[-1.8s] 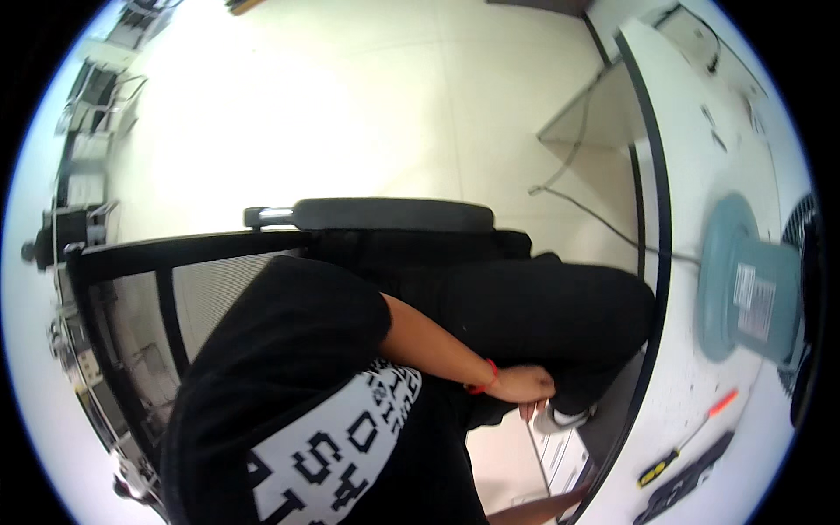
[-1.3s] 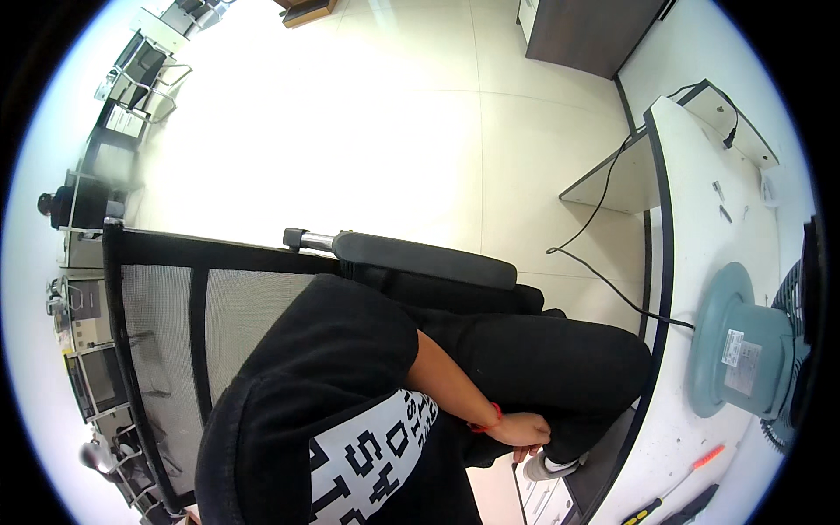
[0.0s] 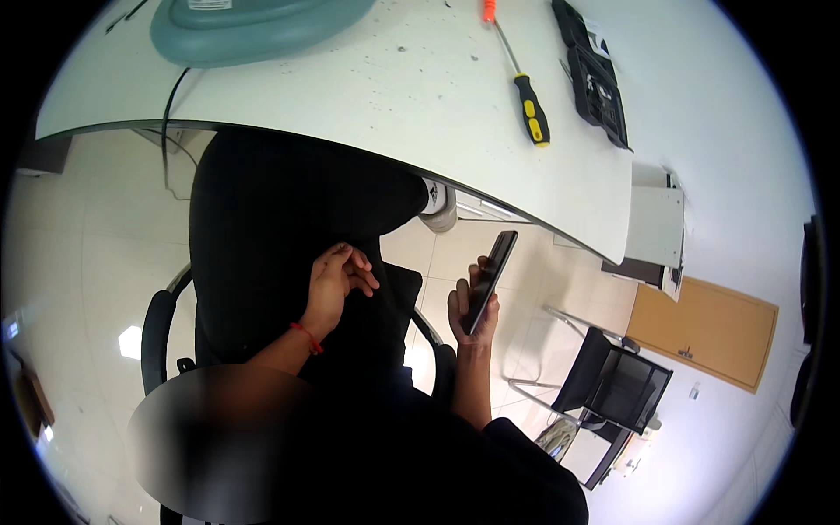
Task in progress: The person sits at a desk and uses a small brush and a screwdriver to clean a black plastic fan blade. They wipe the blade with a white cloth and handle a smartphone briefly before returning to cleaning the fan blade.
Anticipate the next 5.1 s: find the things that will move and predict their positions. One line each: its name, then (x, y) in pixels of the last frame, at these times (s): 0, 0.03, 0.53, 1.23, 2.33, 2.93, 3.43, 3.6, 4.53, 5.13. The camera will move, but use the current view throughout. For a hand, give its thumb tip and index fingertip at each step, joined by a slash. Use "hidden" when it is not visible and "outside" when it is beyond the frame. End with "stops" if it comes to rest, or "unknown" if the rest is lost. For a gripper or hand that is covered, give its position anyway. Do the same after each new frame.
gray smartphone: (490, 282) (488, 276) (476, 263) (537, 218) (524, 220) (501, 297) (469, 276) (460, 279) (418, 258) (412, 257)
left hand: (345, 245)/(359, 264) (345, 245)/(358, 263) (343, 243)/(355, 261) (351, 242)/(364, 262) (361, 249)/(371, 261) (496, 279)/(501, 278) (459, 284)/(465, 258) (456, 296)/(460, 259) (419, 275)/(415, 245) (419, 269)/(406, 237)
right hand: (501, 299)/(479, 258) (503, 302)/(481, 258) (508, 272)/(478, 239) (571, 208)/(568, 194) (543, 201)/(532, 198) (502, 311)/(477, 310) (481, 309)/(501, 293) (477, 298)/(507, 284) (475, 304)/(499, 253) (434, 296)/(461, 260)

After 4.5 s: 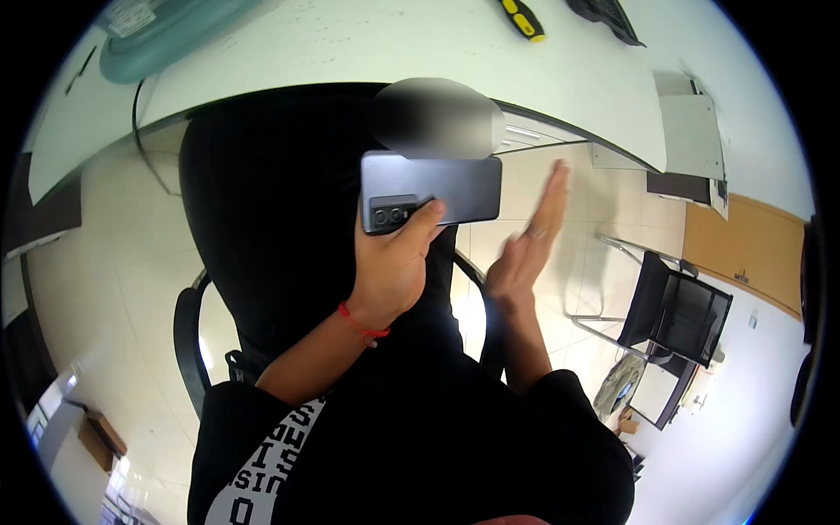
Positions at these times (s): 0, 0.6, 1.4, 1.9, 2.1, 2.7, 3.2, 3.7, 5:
gray smartphone: (430, 189) (430, 193) (553, 134) hidden hidden hidden hidden hidden hidden
left hand: (435, 208)/(423, 176) (439, 204)/(420, 173) (431, 199)/(448, 191) (404, 195)/(419, 190) (401, 193)/(414, 190) (351, 156)/(361, 153) (407, 149)/(412, 146) (423, 157)/(427, 153) (192, 277)/(181, 286)
right hand: (508, 229)/(525, 169) (469, 233)/(484, 185) (572, 130)/(560, 136) (541, 76)/(545, 67) (561, 79)/(567, 71) (471, 321)/(478, 297) (455, 339)/(477, 324) (461, 338)/(483, 322) (469, 284)/(476, 286)

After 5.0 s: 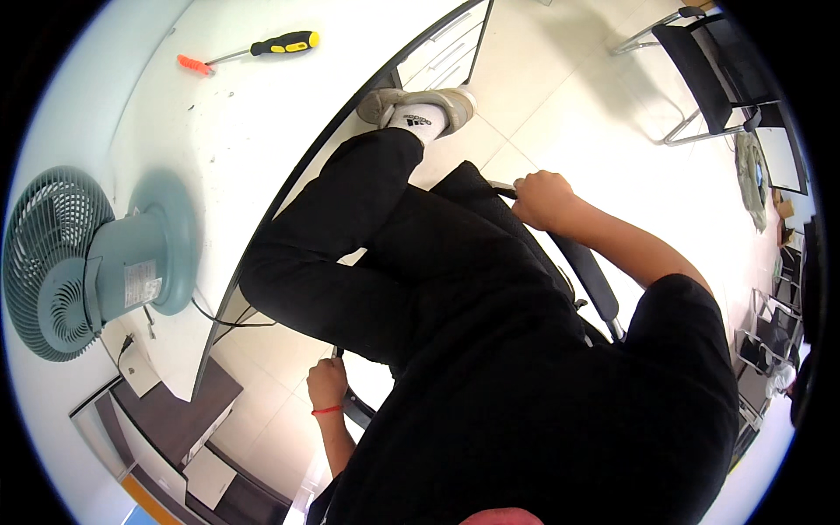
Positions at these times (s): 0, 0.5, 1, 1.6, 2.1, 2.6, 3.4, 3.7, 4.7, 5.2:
left hand: (334, 357)/(333, 368) (390, 415)/(344, 410) (393, 410)/(350, 412) (394, 405)/(350, 401) (365, 412)/(332, 409) (159, 360)/(150, 356) (154, 356)/(161, 365) (152, 357)/(154, 362) (152, 364)/(151, 368) (266, 366)/(262, 366)
right hand: (521, 204)/(531, 200) (597, 282)/(605, 234) (587, 280)/(598, 246) (510, 223)/(504, 189) (510, 218)/(503, 184) (543, 226)/(542, 191) (579, 298)/(592, 258) (580, 299)/(591, 257) (573, 294)/(586, 252) (514, 162)/(508, 146)

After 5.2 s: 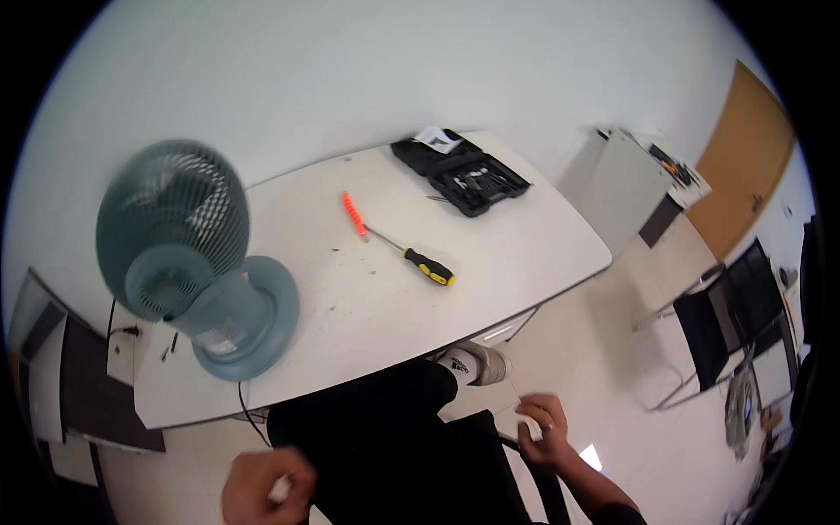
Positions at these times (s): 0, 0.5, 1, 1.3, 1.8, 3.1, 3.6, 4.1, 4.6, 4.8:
black screwdriver bit holder strip: hidden hidden (441, 138) (362, 212) (366, 213) (381, 203) stops
small metal ejector pin: hidden hidden (347, 214) (342, 208) (350, 211) (373, 216) stops
left hand: (302, 473)/(298, 471) (368, 226)/(366, 231) (343, 217)/(348, 219) (340, 215)/(345, 211) (345, 219)/(348, 211) (366, 230)/(365, 220) stops
right hand: (528, 420)/(530, 408) (463, 178)/(479, 176) (443, 148)/(435, 148) (380, 210)/(360, 208) (388, 210)/(380, 203) (395, 204)/(374, 203) (394, 206)/(379, 198) (393, 212)/(387, 196) stops

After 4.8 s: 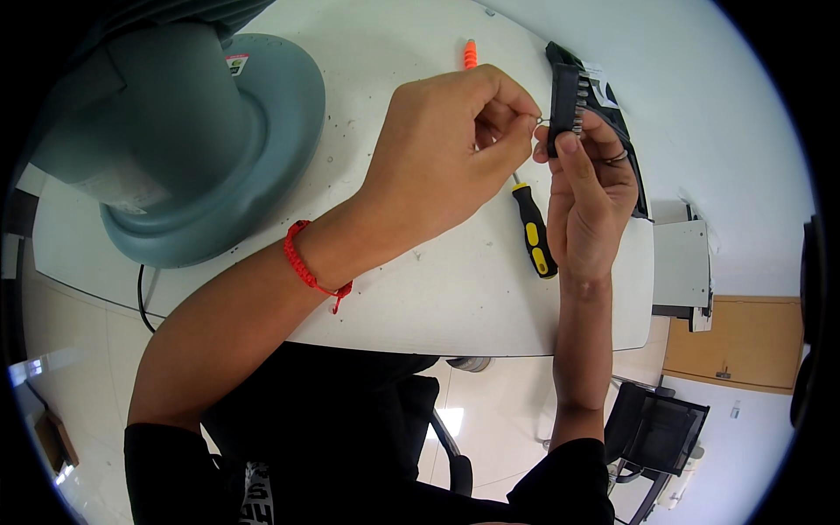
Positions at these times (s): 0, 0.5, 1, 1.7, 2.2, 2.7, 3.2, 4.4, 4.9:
black screwdriver bit holder strip: (564, 110) (561, 111) (554, 111) (551, 109) (547, 108) (524, 114) (526, 127) (528, 109) (534, 118)
small metal ejector pin: (542, 119) (541, 122) (537, 122) (534, 122) (530, 117) (533, 121) (535, 144) (537, 124) (545, 132)
right hand: (570, 142)/(577, 112) (565, 142)/(570, 113) (561, 140)/(565, 112) (553, 139)/(571, 105) (556, 137)/(561, 110) (545, 133)/(536, 121) (557, 135)/(541, 120) (647, 151)/(613, 109) (624, 151)/(594, 124)

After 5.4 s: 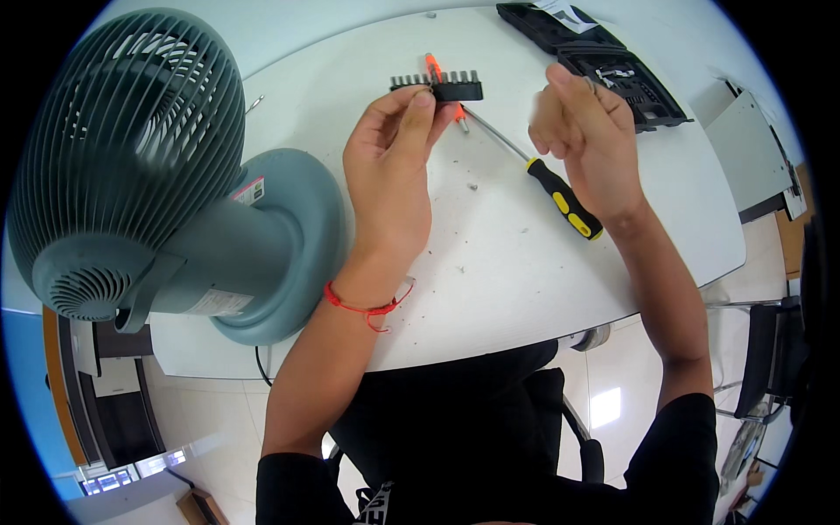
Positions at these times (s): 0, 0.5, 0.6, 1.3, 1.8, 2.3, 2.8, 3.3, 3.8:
black screwdriver bit holder strip: (437, 91) (480, 94) (494, 97) (474, 94) (469, 95) (439, 99) (445, 91) (421, 75) (427, 85)
small metal ejector pin: (432, 89) (479, 103) (487, 108) (489, 107) (491, 110) (512, 86) (492, 88) (488, 97) (481, 103)
left hand: (422, 98)/(427, 91) (464, 109)/(476, 106) (470, 113)/(482, 110) (485, 120)/(480, 108) (483, 123)/(480, 107) (431, 107)/(438, 92) (440, 110)/(453, 93) (414, 98)/(432, 84) (408, 95)/(441, 95)
right hand: (555, 88)/(554, 123) (516, 91)/(521, 118) (523, 86)/(528, 118) (513, 105)/(516, 117) (510, 126)/(500, 103) (526, 96)/(508, 72) (510, 95)/(490, 86) (504, 96)/(488, 96) (502, 115)/(484, 117)

